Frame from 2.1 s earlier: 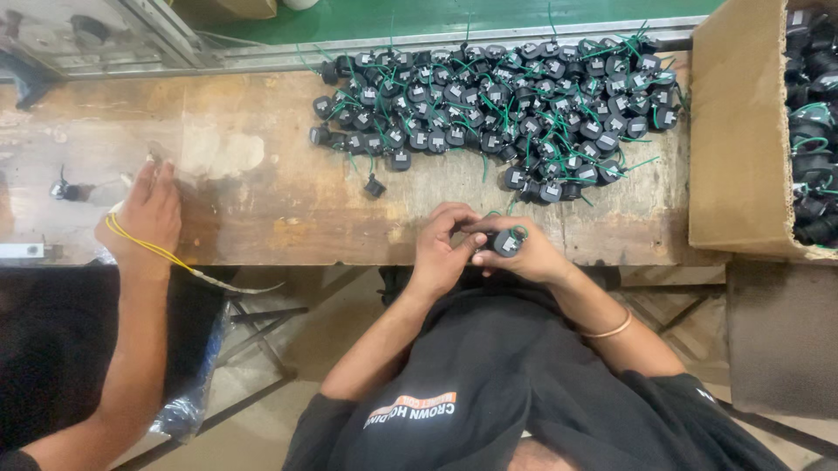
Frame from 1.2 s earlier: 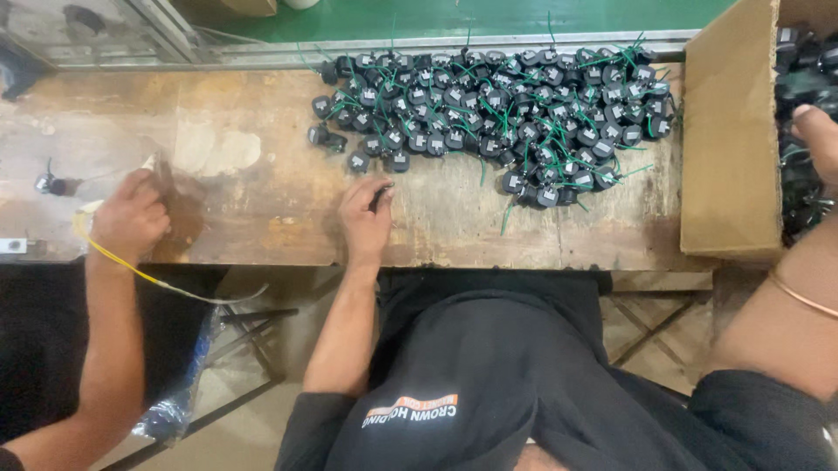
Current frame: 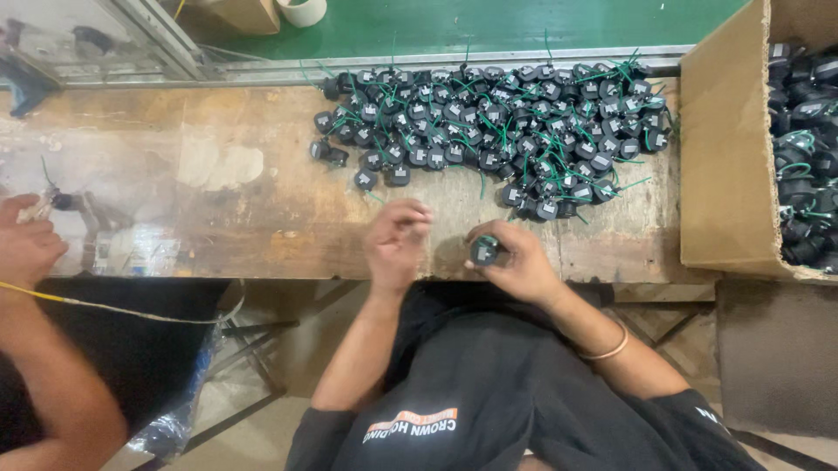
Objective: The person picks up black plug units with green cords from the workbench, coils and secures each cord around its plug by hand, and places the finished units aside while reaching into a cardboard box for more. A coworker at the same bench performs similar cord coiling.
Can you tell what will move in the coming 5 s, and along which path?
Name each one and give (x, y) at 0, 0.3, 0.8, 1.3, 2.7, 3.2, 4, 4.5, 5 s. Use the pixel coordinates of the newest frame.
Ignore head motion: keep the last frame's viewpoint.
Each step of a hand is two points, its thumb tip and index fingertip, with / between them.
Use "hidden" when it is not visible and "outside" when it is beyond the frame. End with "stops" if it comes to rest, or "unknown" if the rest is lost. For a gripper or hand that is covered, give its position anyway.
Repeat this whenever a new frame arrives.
bunch of black plugs with green cords: hidden hidden (476, 247) (486, 249) (488, 247) (482, 261) (496, 247) (497, 257) (495, 257)
black plug with green cord: (484, 250) (517, 209) hidden hidden hidden hidden hidden hidden hidden
black plug with green cord: (365, 179) (367, 180) (477, 247) (486, 249) hidden hidden hidden hidden hidden
black plug with green cord: hidden hidden hidden hidden hidden hidden (421, 227) (483, 251) (482, 252)
left hand: (422, 222)/(419, 219) (361, 195)/(371, 187) (458, 231)/(468, 217) (364, 204)/(364, 190) (432, 213)/(421, 209) (478, 255)/(469, 246) (421, 226)/(420, 212) (462, 266)/(463, 252) (365, 179)/(363, 177)
right hand: (475, 264)/(477, 241) (499, 220)/(501, 186) (463, 263)/(459, 240) (467, 262)/(474, 237) (473, 268)/(478, 243) (462, 277)/(466, 253) (471, 266)/(475, 237) (472, 272)/(470, 245) (477, 275)/(472, 247)

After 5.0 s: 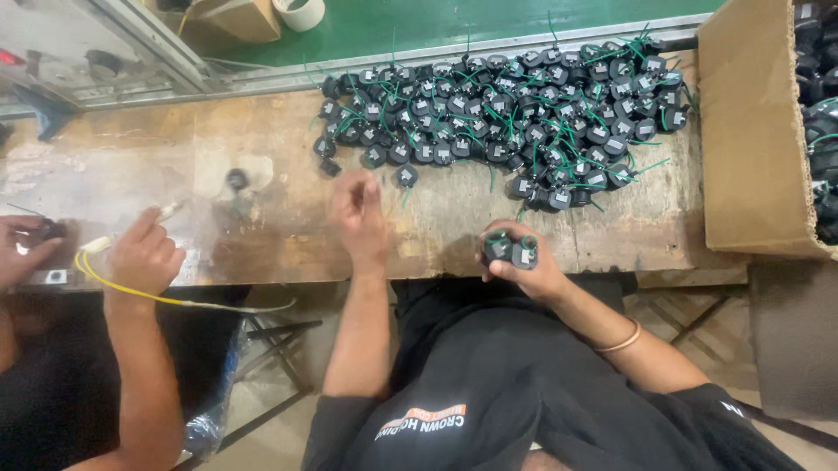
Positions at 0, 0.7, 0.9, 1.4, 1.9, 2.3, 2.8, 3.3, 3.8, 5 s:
bunch of black plugs with green cords: (509, 250) (506, 242) (510, 245) (521, 220) (512, 229) (509, 233) (521, 230) (502, 234) (509, 238) hidden
black plug with green cord: (406, 175) (406, 175) (406, 175) (446, 206) (489, 240) (485, 249) (504, 249) hidden hidden hidden
black plug with green cord: (496, 246) (505, 232) (511, 233) hidden hidden hidden hidden hidden hidden hidden
black plug with green cord: (373, 156) (483, 257) (488, 258) (512, 221) hidden hidden hidden hidden hidden hidden
left hand: (375, 179)/(372, 177) (475, 235)/(480, 225) (480, 265)/(470, 252) (392, 197)/(403, 182) (480, 217)/(487, 207) (481, 239)/(468, 228) (437, 188)/(412, 154) (472, 237)/(469, 222) (495, 250)/(485, 239) (362, 196)/(351, 177)
right hand: (492, 269)/(486, 241) (501, 259)/(494, 221) (503, 261)/(498, 233) (533, 227)/(520, 199) (506, 242)/(507, 206) (499, 256)/(511, 215) (523, 243)/(522, 203) (510, 251)/(497, 202) (489, 259)/(495, 211) (713, 81)/(747, 53)

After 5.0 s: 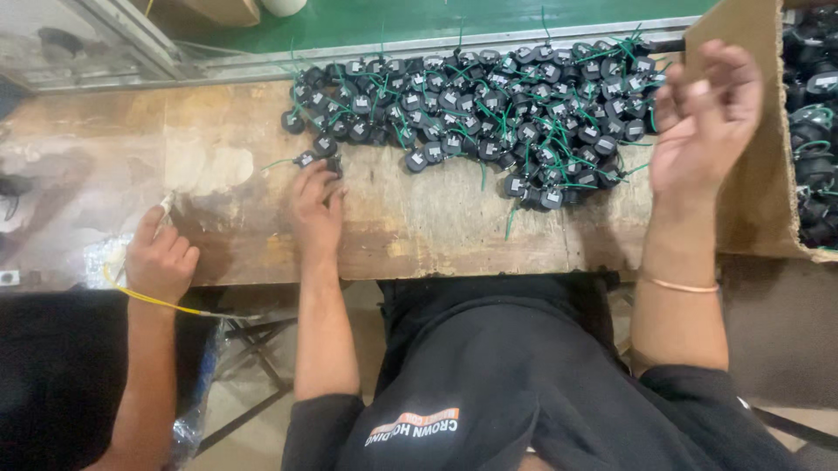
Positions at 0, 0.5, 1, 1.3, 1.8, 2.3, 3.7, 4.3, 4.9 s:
bunch of black plugs with green cords: hidden hidden hidden hidden hidden hidden (479, 239) (474, 249) (495, 250)
black plug with green cord: hidden (346, 186) (484, 250) (475, 254) (478, 253) (482, 240) hidden hidden hidden
black plug with green cord: (415, 161) (415, 161) (415, 161) (415, 161) (415, 161) (449, 235) (476, 238) hidden hidden
left hand: (345, 190)/(334, 170) (361, 186)/(342, 175) (483, 247)/(478, 224) (459, 257)/(452, 251) (428, 188)/(412, 166) (443, 222)/(441, 214) (461, 224)/(463, 214) (473, 243)/(451, 233) (384, 145)/(389, 134)
right hand: (697, 82)/(729, 56) (486, 232)/(484, 190) (476, 265)/(463, 226) (461, 273)/(462, 256) (463, 267)/(462, 240) (466, 256)/(470, 211) (468, 258)/(469, 217) (464, 262)/(462, 239) (463, 264)/(485, 251)

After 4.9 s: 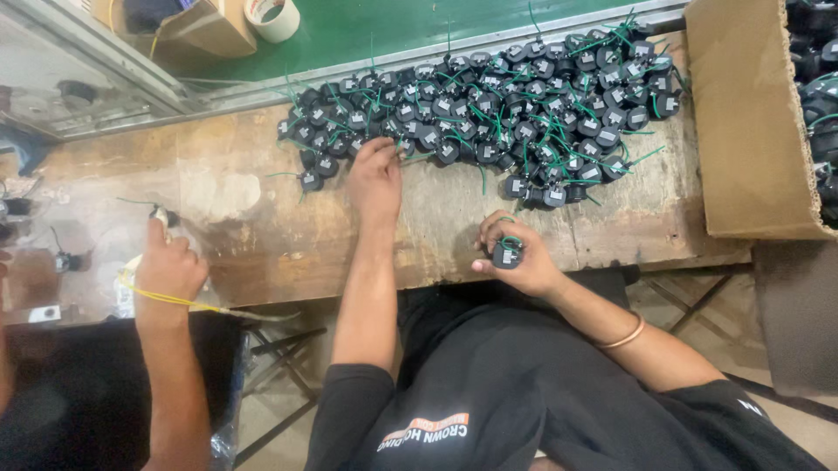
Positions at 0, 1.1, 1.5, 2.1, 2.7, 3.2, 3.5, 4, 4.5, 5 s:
bunch of black plugs with green cords: (507, 251) (494, 263) (512, 227) (510, 230) (553, 254) hidden hidden hidden hidden hidden
black plug with green cord: hidden (366, 179) (408, 200) (487, 239) (530, 265) hidden hidden hidden hidden hidden
black plug with green cord: hidden (400, 170) (400, 170) (400, 170) (400, 170) (411, 214) (407, 214) (508, 252) (501, 264) (511, 259)
left hand: (388, 156)/(392, 144) (468, 250)/(446, 238) (364, 185)/(373, 164) (466, 238)/(467, 230) (395, 183)/(362, 155) (420, 209)/(419, 198) (416, 208)/(414, 198) (496, 235)/(499, 229) (506, 250)/(486, 244) (399, 138)/(402, 125)
right hand: (476, 267)/(496, 253) (479, 282)/(474, 251) (510, 239)/(501, 206) (502, 245)/(503, 206) (545, 278)/(541, 240) unknown

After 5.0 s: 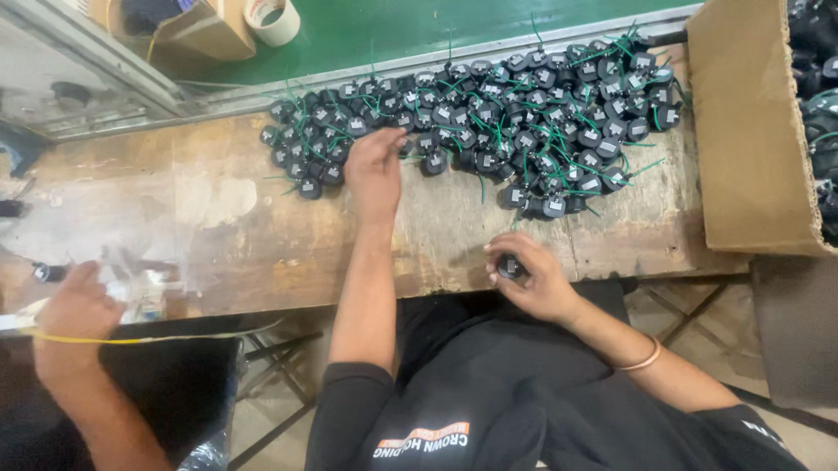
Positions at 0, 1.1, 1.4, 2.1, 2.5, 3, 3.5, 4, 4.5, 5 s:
bunch of black plugs with green cords: hidden hidden hidden (497, 261) (524, 259) (517, 255) (518, 259) (517, 267) (529, 242) (519, 256)
black plug with green cord: (433, 162) (433, 162) (424, 166) (491, 263) (529, 260) (526, 260) (526, 265) (523, 273) hidden hidden
black plug with green cord: hidden hidden hidden hidden hidden (305, 229) (305, 229) (305, 229) (307, 232) (504, 262)
left hand: (398, 143)/(401, 131) (397, 163)/(396, 168) (416, 171)/(414, 159) (496, 245)/(477, 236) (435, 160)/(439, 146) (498, 231)/(503, 224) (491, 257)/(489, 249) (490, 265)/(486, 256) (308, 244)/(306, 230) (497, 235)/(497, 231)
right hand: (492, 277)/(489, 250) (487, 282)/(486, 254) (488, 274)/(477, 252) (484, 284)/(492, 250) (496, 274)/(516, 254) (493, 267)/(498, 237) (493, 273)/(501, 240) (493, 279)/(502, 248) (533, 246)/(525, 214) (520, 259)/(510, 226)

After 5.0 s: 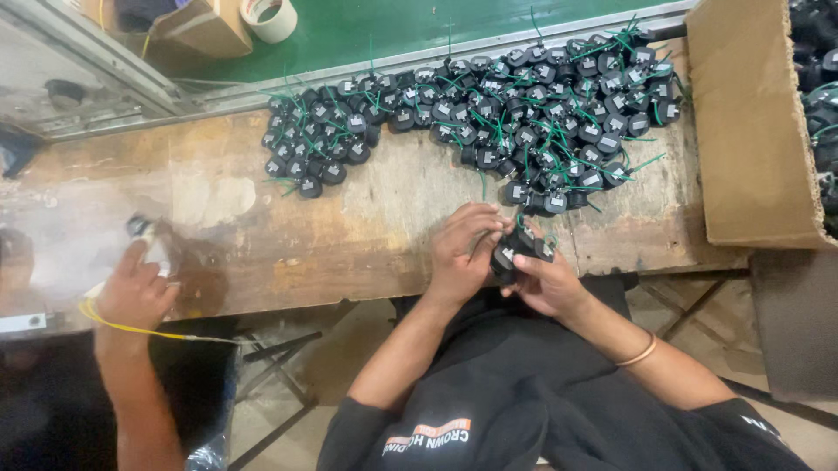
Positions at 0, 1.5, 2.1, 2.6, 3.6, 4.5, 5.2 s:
bunch of black plugs with green cords: (520, 253) (529, 252) (533, 258) (541, 237) (529, 237) (515, 236) (516, 258)
black plug with green cord: hidden hidden hidden hidden (382, 204) (468, 252) (489, 275)
left hand: (497, 232)/(497, 228) (506, 246)/(494, 239) (506, 250)/(495, 245) (451, 148)/(455, 138) (376, 193)/(378, 190) (456, 229)/(458, 232) (487, 264)/(467, 254)
right hand: (520, 256)/(510, 224) (511, 271)/(530, 228) (506, 274)/(524, 240) (549, 243)/(543, 214) (539, 245)/(530, 212) (519, 260)/(518, 213) (502, 285)/(514, 241)

